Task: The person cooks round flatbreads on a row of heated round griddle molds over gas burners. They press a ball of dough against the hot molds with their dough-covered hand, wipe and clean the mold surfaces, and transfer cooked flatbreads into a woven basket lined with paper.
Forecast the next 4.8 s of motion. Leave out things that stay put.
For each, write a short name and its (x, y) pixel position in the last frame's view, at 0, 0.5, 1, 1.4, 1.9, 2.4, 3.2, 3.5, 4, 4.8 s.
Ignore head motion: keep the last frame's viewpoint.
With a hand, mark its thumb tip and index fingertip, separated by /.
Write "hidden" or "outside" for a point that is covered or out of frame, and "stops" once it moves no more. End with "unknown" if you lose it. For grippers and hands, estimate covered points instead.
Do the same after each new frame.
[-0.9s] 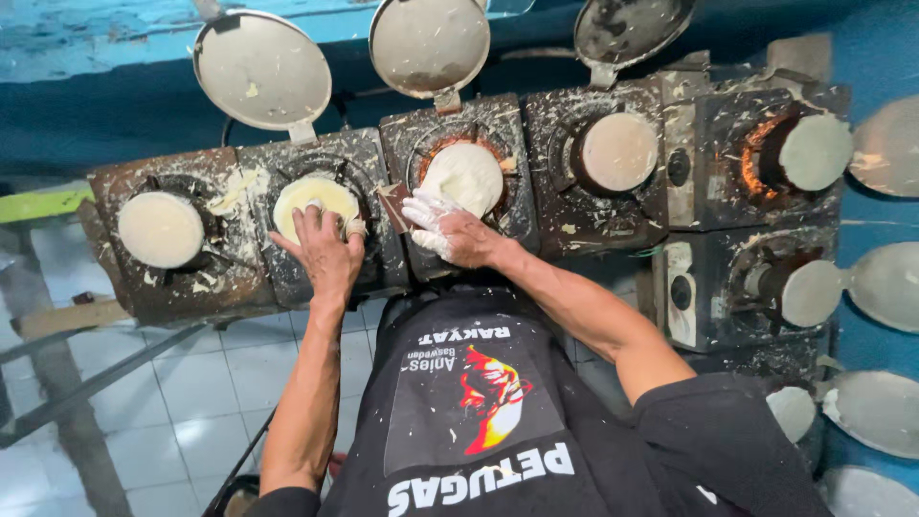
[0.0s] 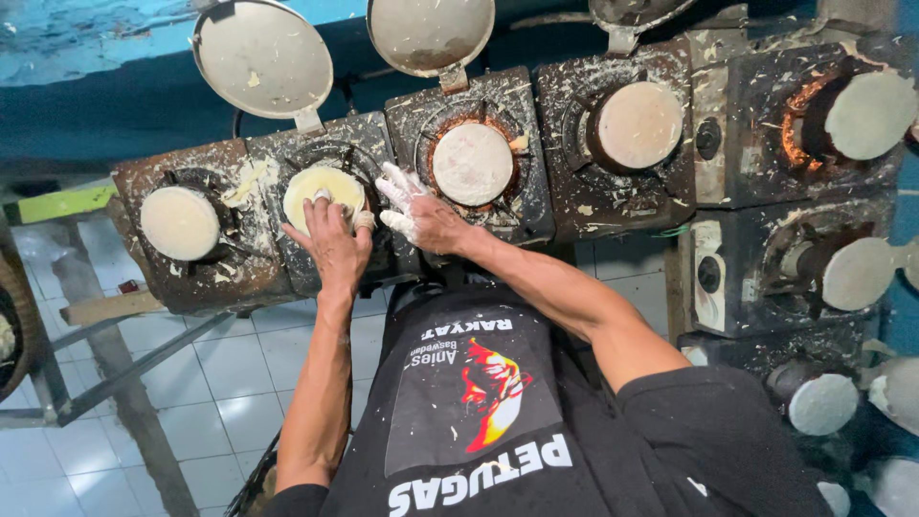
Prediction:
ball of sticky white dough: (505, 181) (528, 193) (350, 219) (345, 199) (344, 202) (341, 203) (350, 185) (383, 163) (409, 269) (327, 415)
pale yellow round flatbread stack: (324, 200) (327, 193) (151, 178) (177, 215) (182, 212) (179, 213) (180, 220) (175, 223) (190, 222) (196, 219)
left hand: (362, 228)/(342, 208) (346, 221)/(331, 204) (166, 225)/(154, 198) (194, 266)/(187, 242) (210, 243)/(186, 220) (203, 240)/(184, 220) (203, 257)/(187, 233) (174, 262)/(160, 232) (150, 247)/(172, 234) (195, 250)/(197, 230)
right hand: (395, 214)/(384, 176) (533, 164)/(513, 158) (342, 216)/(338, 203) (340, 236)/(328, 201) (334, 220)/(335, 183) (311, 212)/(320, 192) (321, 193)/(323, 168) (388, 151)/(379, 154) (423, 270)/(406, 245) (356, 431)/(344, 391)

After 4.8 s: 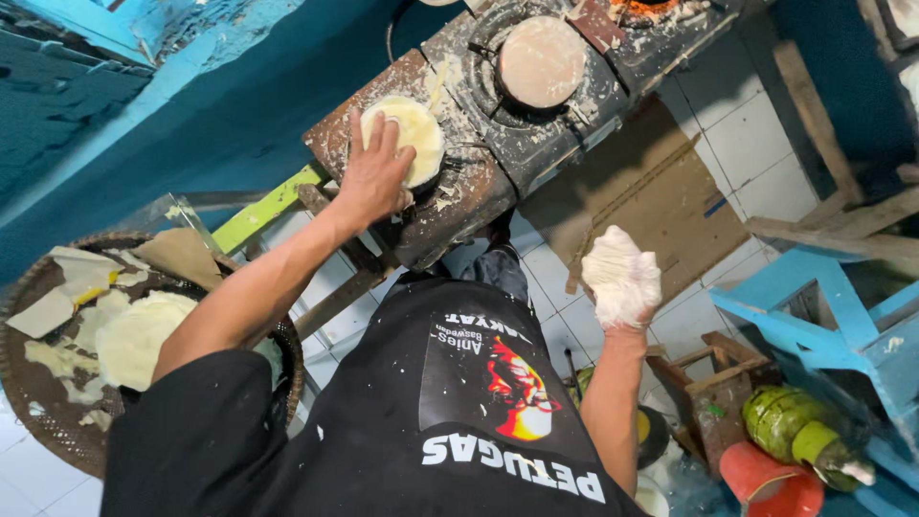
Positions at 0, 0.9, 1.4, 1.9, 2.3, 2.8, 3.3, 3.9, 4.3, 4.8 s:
ball of sticky white dough: (615, 269) (615, 266) (642, 238) (612, 247) (608, 239) (591, 226) (508, 177) (502, 186) (515, 192) (571, 193)
pale yellow round flatbread stack: (399, 141) (431, 106) (400, 57) (403, 141) (406, 130) (337, 164) (212, 329) (179, 427) (187, 429) (187, 429)
left hand: (405, 179)/(404, 152) (417, 128)/(406, 112) (387, 78)/(379, 51) (408, 196)/(406, 165) (397, 161)/(393, 143) (297, 194)/(304, 182) (205, 372)/(197, 356) (198, 464)/(197, 438) (195, 455)/(187, 485) (409, 165)/(393, 125)
right hand: (663, 259)/(619, 237) (655, 258)/(626, 235) (694, 225)/(665, 197) (656, 228)/(624, 212) (646, 225)/(607, 204) (646, 187)/(598, 182) (522, 117)/(477, 143) (508, 133)/(480, 143) (542, 149)/(500, 147) (581, 166)/(558, 175)

